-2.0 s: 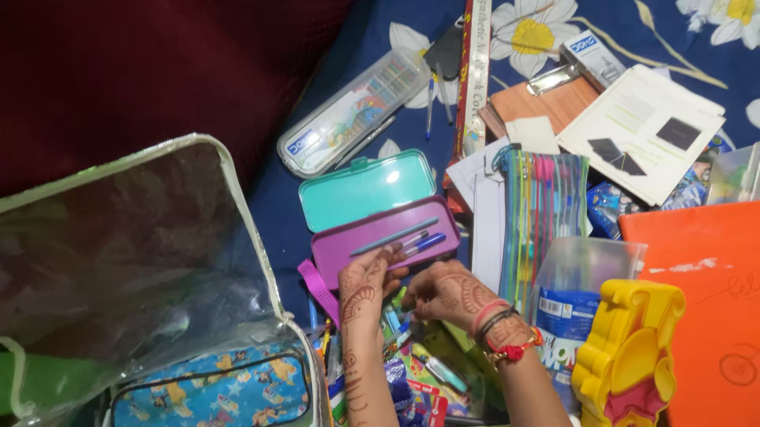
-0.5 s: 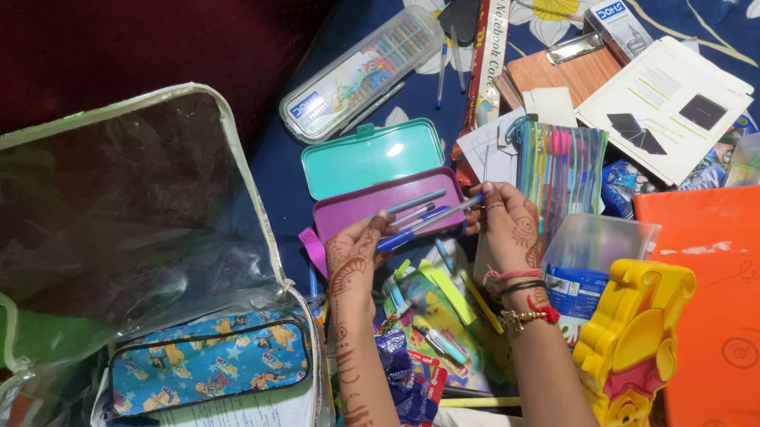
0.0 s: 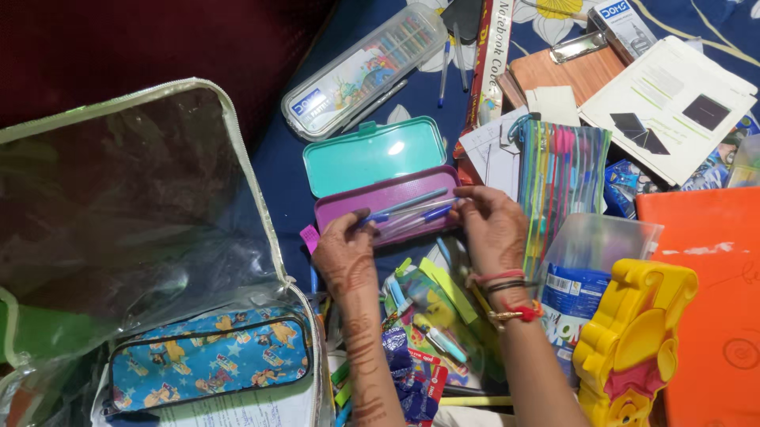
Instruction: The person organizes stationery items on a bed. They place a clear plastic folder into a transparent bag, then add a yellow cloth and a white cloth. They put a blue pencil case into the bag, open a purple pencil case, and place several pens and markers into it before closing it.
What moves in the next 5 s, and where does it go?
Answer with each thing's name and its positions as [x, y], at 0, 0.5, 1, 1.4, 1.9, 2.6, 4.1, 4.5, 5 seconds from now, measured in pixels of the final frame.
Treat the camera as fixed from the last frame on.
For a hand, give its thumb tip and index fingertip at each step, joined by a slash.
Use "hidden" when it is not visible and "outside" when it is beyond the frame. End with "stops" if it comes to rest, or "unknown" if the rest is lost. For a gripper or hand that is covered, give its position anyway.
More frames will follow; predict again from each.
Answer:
small light blue cap: hidden hidden hidden [404, 223] [439, 195] [457, 169] [454, 77] stops
left hand: [373, 225]/[366, 211] [363, 232]/[366, 215] [364, 229]/[372, 215] [389, 219]/[393, 210] [398, 223]/[399, 216] [422, 216]/[422, 215] [424, 212]/[430, 217] [423, 210]/[428, 214] [382, 211]/[377, 197]
right hand: [462, 203]/[458, 193] [429, 223]/[425, 202] [398, 298]/[392, 274] [424, 231]/[418, 225] [457, 198]/[450, 194] [473, 181]/[469, 175] [393, 112]/[376, 97] [395, 110]/[390, 102] [387, 119]/[372, 102]

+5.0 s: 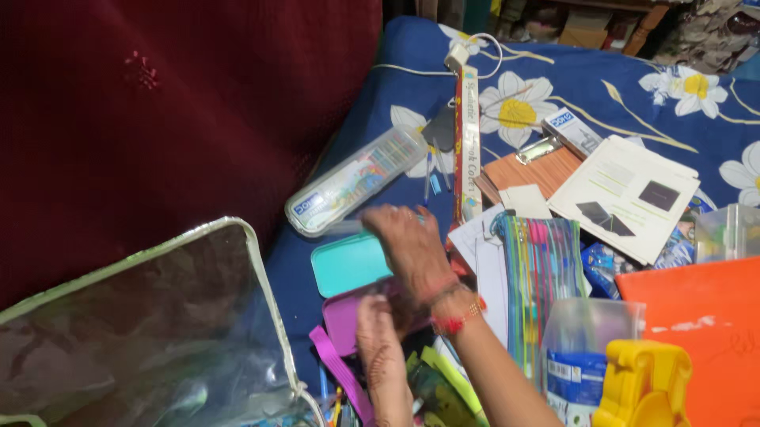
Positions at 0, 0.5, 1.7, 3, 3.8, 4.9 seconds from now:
slim grey pen: [360, 225] [392, 317] [386, 344] stops
patterned pen with green cap: hidden hidden hidden hidden [402, 337] [411, 311]
left hand: [383, 312]/[377, 297] [382, 311]/[378, 310] [361, 323]/[355, 311] [363, 321]/[364, 309] [372, 321]/[376, 314] [389, 324]/[390, 320]
right hand: [381, 232]/[367, 219] [432, 317]/[414, 300] [386, 398]/[392, 381] [406, 396]/[399, 387] [409, 324]/[411, 325] [462, 277]/[447, 278]

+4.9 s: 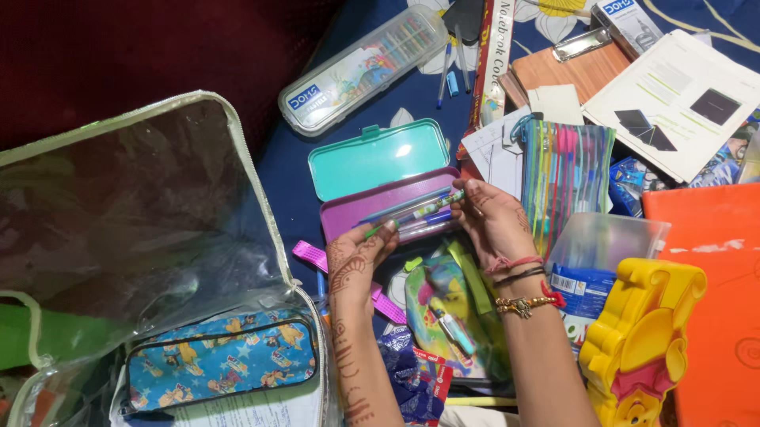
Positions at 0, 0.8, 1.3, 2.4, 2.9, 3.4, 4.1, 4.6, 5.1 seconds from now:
patterned pen with green cap: [413, 213] [397, 191] [390, 194] stops
clear empty pen barrels: hidden hidden hidden hidden hidden [419, 213] [426, 241] [439, 213] [447, 135]
left hand: [390, 227]/[391, 224] [375, 224]/[367, 203] [377, 231]/[366, 206] [354, 221]/[339, 202] [357, 221]/[350, 195] [419, 213]/[419, 211] [412, 231]/[439, 220] [440, 223]/[433, 214] [427, 148]/[421, 148]
right hand: [472, 184]/[456, 185] [439, 207]/[444, 185] [415, 221]/[407, 207] [341, 289]/[341, 255] [343, 287]/[346, 245] [433, 190]/[430, 181] [455, 191]/[434, 172] [446, 195]/[439, 177] [490, 115]/[485, 111]

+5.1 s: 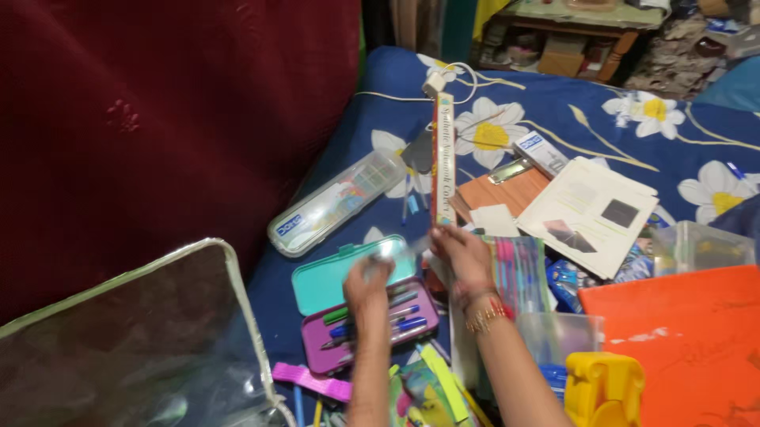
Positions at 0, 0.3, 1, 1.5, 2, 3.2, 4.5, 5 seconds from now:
clear empty pen barrels: [404, 251] [401, 216] [382, 201] stops
pink plastic strip: [316, 382] [316, 382] [316, 382] [316, 382] [339, 405] [391, 377] [420, 294] [420, 294]
left hand: [387, 264]/[384, 263] [365, 203]/[365, 199] [327, 218]/[352, 225] [341, 321]/[346, 325] [327, 360]/[324, 363] [375, 350]/[394, 351] [319, 397]/[313, 396] [309, 413]/[301, 398]
right hand: [437, 233]/[434, 229] [432, 206]/[428, 202] [413, 223]/[407, 214] [372, 350]/[360, 339] [357, 422]/[347, 387] [421, 368]/[407, 353] [373, 420]/[354, 414] outside/[351, 396]

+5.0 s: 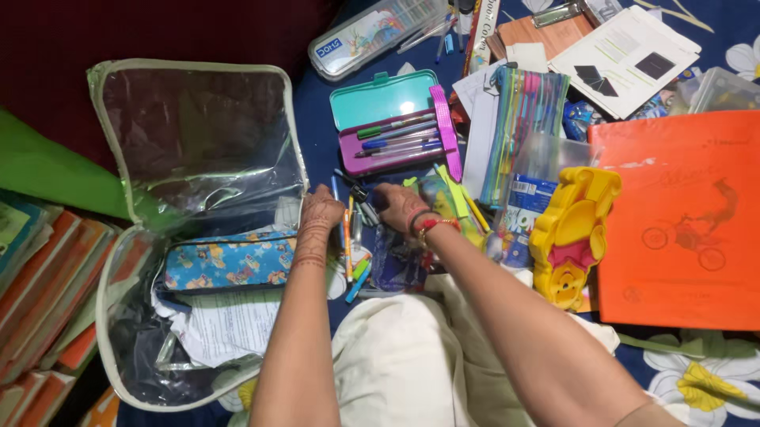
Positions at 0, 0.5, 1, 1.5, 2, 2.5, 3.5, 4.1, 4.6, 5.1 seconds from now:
dark grey marker pens: [362, 204] [381, 186] [397, 182] [393, 153] [393, 147] [395, 149] hidden [392, 148] stops
light blue pen: hidden hidden hidden [390, 212] [390, 212] [390, 212] [385, 157] [389, 138] [386, 147] [386, 147]
left hand: [340, 206]/[333, 198] [388, 202]/[377, 169] [400, 181]/[397, 182] [373, 165]/[374, 156] [373, 159]/[375, 152] [372, 161]/[377, 151] [368, 159]/[374, 151] [375, 158]/[369, 137] [373, 173]/[366, 167] [391, 225]/[377, 216]
right hand: [380, 214]/[376, 192] [397, 194]/[396, 185] [405, 171]/[400, 172] [413, 160]/[408, 149] [415, 151]/[409, 145] [419, 149]/[415, 145] [399, 160]/[397, 153] [418, 149]/[409, 130] [401, 188]/[395, 174] [398, 193]/[390, 186]

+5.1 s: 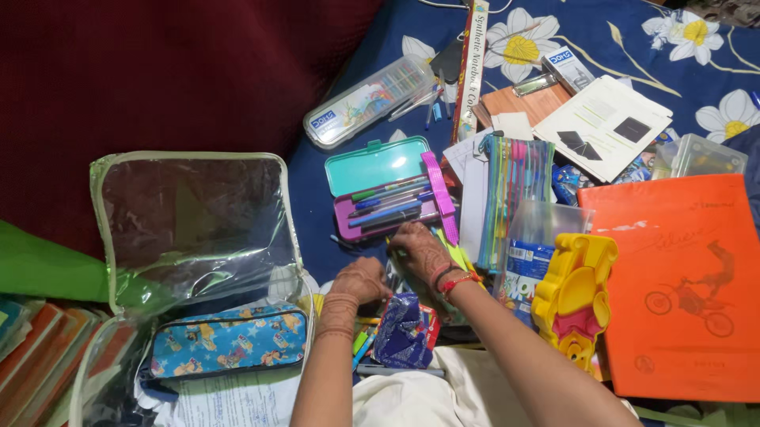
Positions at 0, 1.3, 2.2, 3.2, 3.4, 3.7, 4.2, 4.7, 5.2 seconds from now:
small clear lead case: hidden hidden hidden [420, 224] [419, 218] [445, 206] [444, 202] [435, 209] hidden
left hand: [394, 292]/[380, 282] [412, 183]/[416, 187] [410, 263]/[399, 264] [399, 207]/[408, 205] [394, 201]/[404, 198] [372, 211]/[382, 210] [354, 220]/[355, 209] [349, 226]/[348, 211] [365, 202]/[369, 191]
right hand: [400, 259]/[392, 252] [436, 172]/[436, 168] [420, 257]/[414, 239] [430, 210]/[413, 215] [433, 211]/[425, 211] [464, 193]/[443, 187] [468, 191]/[444, 186] [449, 198]/[439, 196] [470, 125]/[447, 127]

